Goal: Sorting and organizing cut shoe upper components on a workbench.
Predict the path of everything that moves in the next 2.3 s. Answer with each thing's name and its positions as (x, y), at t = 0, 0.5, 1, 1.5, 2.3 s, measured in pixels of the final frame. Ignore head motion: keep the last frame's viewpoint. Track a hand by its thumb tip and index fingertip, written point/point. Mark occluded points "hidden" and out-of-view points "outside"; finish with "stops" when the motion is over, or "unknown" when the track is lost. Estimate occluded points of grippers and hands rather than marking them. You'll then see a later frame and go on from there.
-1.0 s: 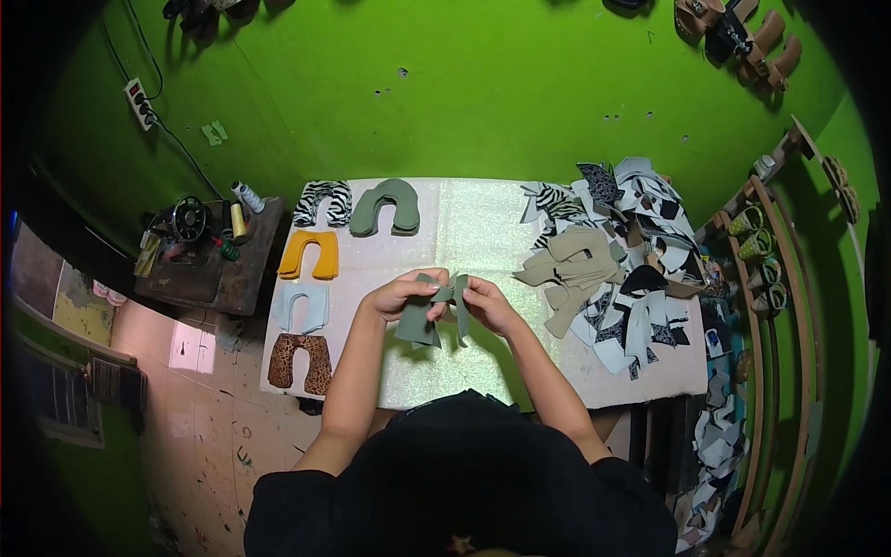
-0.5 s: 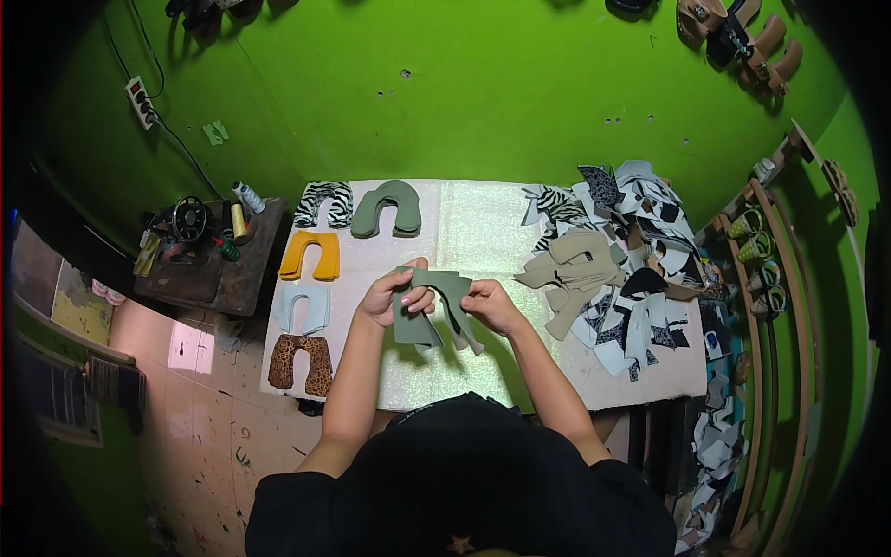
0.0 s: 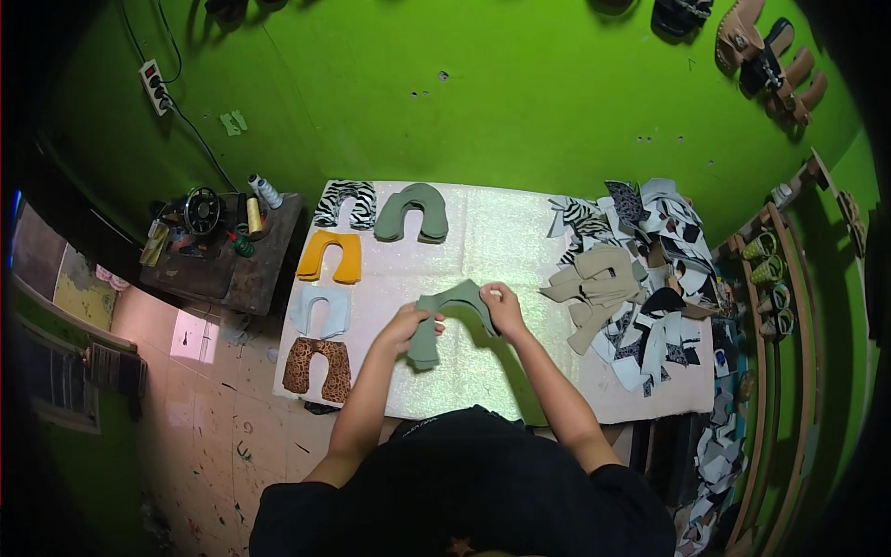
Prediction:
bunch of green U-shaped shoe upper pieces: (451, 301) (425, 255) (421, 204) stops
left hand: (430, 315)/(438, 311) (404, 270)/(411, 267) (390, 220)/(395, 200) (412, 225)/(414, 201) (418, 236)/(420, 208)
right hand: (482, 290)/(480, 293) (452, 257)/(453, 263) (441, 211)/(449, 212) (424, 221)/(428, 196) (451, 267)/(463, 251)

